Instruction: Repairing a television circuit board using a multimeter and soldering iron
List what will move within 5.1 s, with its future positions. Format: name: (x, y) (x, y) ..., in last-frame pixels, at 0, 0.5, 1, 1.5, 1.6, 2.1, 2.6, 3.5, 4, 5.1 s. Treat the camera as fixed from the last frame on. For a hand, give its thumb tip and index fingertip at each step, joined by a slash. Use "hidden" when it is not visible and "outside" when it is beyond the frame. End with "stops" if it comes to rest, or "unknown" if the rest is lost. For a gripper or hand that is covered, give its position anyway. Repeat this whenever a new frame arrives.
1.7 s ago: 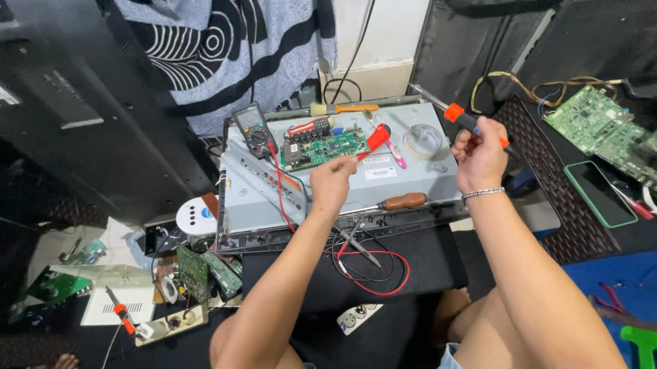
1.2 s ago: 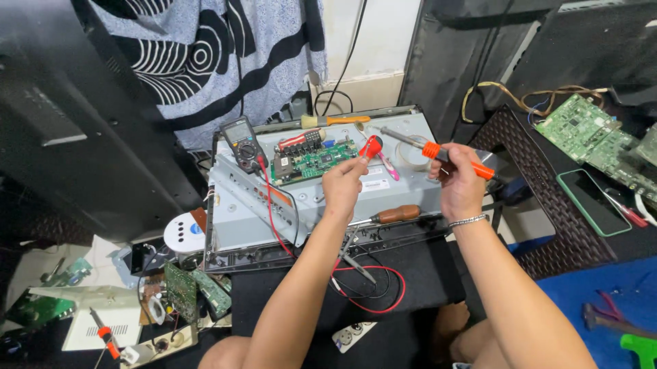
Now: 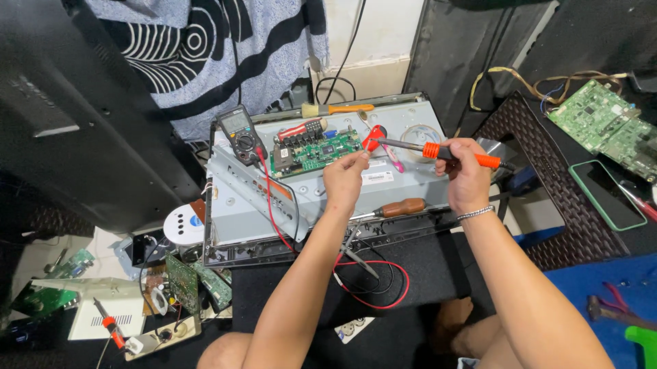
orange and black soldering iron: (436, 152) (437, 150) (436, 151) (435, 152) (435, 151) (435, 150) (473, 125) (419, 131) (414, 134) (414, 134)
small component with thin wire leads: (369, 146) (368, 147) (367, 147) (368, 147) (367, 147) (367, 146) (375, 143) (401, 154) stops
left hand: (367, 156)/(365, 152) (367, 156)/(365, 153) (367, 156)/(366, 153) (366, 157)/(366, 153) (367, 156)/(365, 152) (367, 156)/(366, 153) (373, 153)/(371, 147) (395, 165)/(395, 158) stops
right hand: (454, 144)/(445, 144) (455, 144)/(445, 143) (454, 144)/(444, 143) (452, 144)/(444, 144) (449, 146)/(443, 144) (448, 146)/(443, 143) (498, 125)/(486, 121) (414, 153)/(410, 137) (411, 153)/(405, 142) (405, 156)/(405, 140)

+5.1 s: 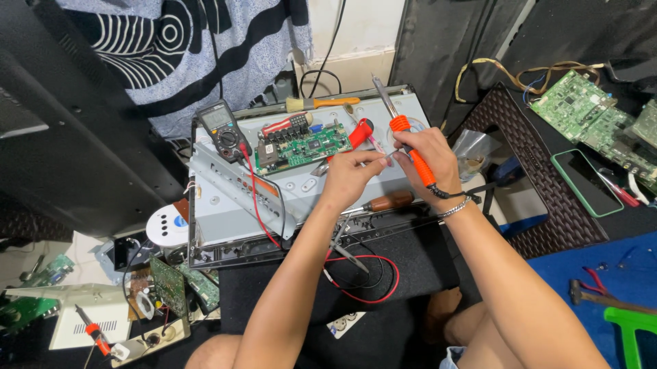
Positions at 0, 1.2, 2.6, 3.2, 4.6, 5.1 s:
orange and black soldering iron: (402, 128) (450, 131) (452, 130) (460, 125) (452, 127) (454, 128)
small component with thin wire leads: (391, 153) (375, 155) stops
left hand: (384, 163)/(385, 155) (363, 162)/(366, 160) stops
right hand: (395, 150)/(394, 134) (461, 119)/(454, 122) (463, 119)/(457, 122) (473, 114)/(466, 115) (463, 116)/(456, 118) (465, 116)/(460, 117)

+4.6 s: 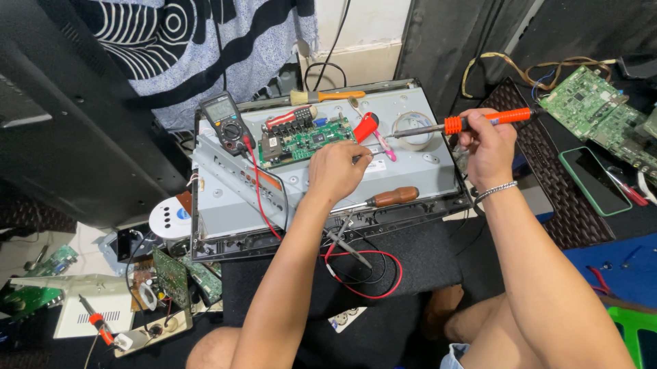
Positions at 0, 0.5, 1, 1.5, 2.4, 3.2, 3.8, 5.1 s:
orange and black soldering iron: (459, 124) (461, 124) (456, 129) (455, 129) (455, 129) (469, 110) (458, 128) (459, 127)
right hand: (471, 113)/(464, 114) (473, 113)/(467, 114) (467, 116)/(461, 118) (466, 117)/(459, 119) (465, 117)/(458, 119) (477, 107)/(477, 103) (472, 115)/(463, 117) (472, 114)/(463, 115)

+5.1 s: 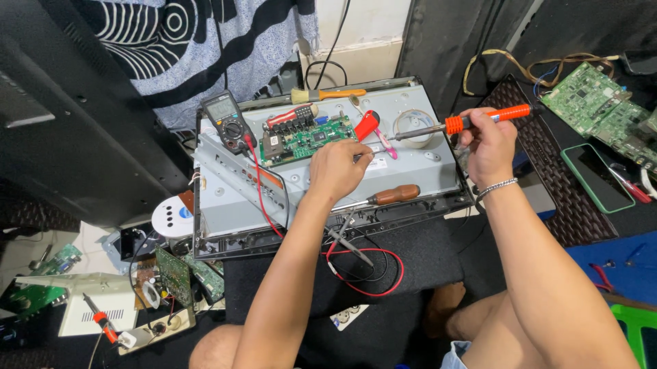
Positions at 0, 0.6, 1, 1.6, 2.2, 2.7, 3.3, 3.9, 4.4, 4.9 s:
orange and black soldering iron: (460, 124) (476, 101) (451, 125) (452, 132) (451, 133) (452, 133) (462, 122) (464, 121) (465, 118) (451, 122)
small component with thin wire leads: (380, 151) (374, 154) (372, 147) (372, 146) (372, 146) (372, 146) (368, 153) (364, 165) (358, 162) (351, 167)
left hand: (367, 157)/(370, 155) (363, 159)/(367, 159) (360, 154)/(363, 152) (360, 154)/(364, 151) (360, 154)/(364, 150) (359, 153)/(364, 151) (357, 159)/(360, 158) (355, 171)/(353, 172) (352, 168)/(347, 164) (342, 173)/(341, 165)
right hand: (474, 111)/(464, 113) (476, 105)/(483, 94) (463, 120)/(457, 117) (464, 123)/(456, 124) (464, 124)/(455, 125) (466, 124)/(456, 125) (478, 115)/(468, 116) (481, 114)/(474, 115) (484, 111)/(475, 112) (466, 113)/(459, 115)

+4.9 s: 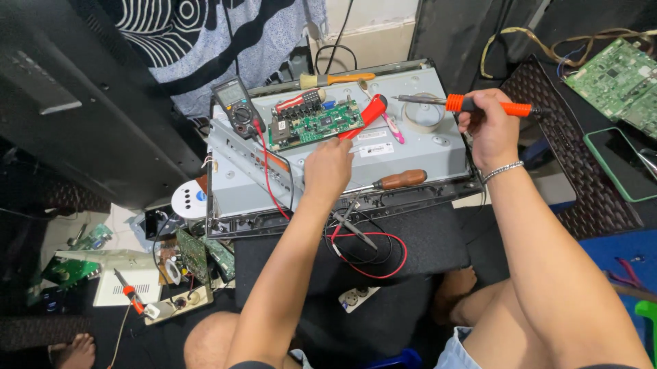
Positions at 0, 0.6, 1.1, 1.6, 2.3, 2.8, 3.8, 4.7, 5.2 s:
orange and black soldering iron: (461, 104) (463, 106) (462, 107) (460, 108) (463, 109) (458, 113) (457, 114) (480, 101) (479, 109)
small component with thin wire leads: (358, 152) (366, 150) (366, 151) (366, 148) (377, 127) (376, 128) (375, 127) (369, 126) (377, 125)
left hand: (349, 158)/(348, 150) (350, 148)/(354, 149) (356, 149)/(358, 150) (357, 150)/(359, 151) (368, 134)/(368, 127) (367, 136)/(367, 129) (365, 136)/(365, 129) (361, 128)/(364, 126) (366, 128)/(370, 126)
right hand: (478, 94)/(470, 97) (481, 96)/(473, 99) (478, 97)/(470, 100) (477, 97)/(469, 100) (481, 99)/(470, 100) (474, 102)/(463, 104) (473, 102)/(461, 105) (502, 90)/(485, 95) (501, 91)/(482, 98)

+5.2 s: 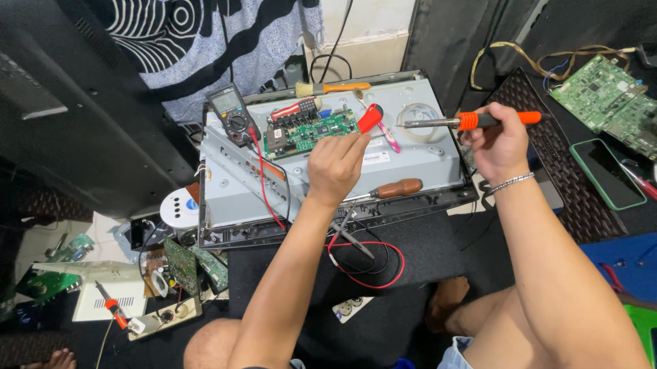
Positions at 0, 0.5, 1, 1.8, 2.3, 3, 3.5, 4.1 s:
orange and black soldering iron: (473, 121) (465, 124) (464, 124) (485, 111) (466, 113) (458, 118) stops
small component with thin wire leads: (376, 136) (377, 136) (376, 136) (372, 133) stops
left hand: (365, 139)/(369, 138) (365, 139)/(370, 137) (366, 139)/(370, 137) (366, 132)/(367, 132) (359, 135)/(359, 129) stops
right hand: (495, 104)/(477, 111) (484, 105)/(465, 115) (483, 107)/(465, 117) (506, 98)/(490, 106) (487, 101)/(473, 103) (477, 106)/(462, 108) stops

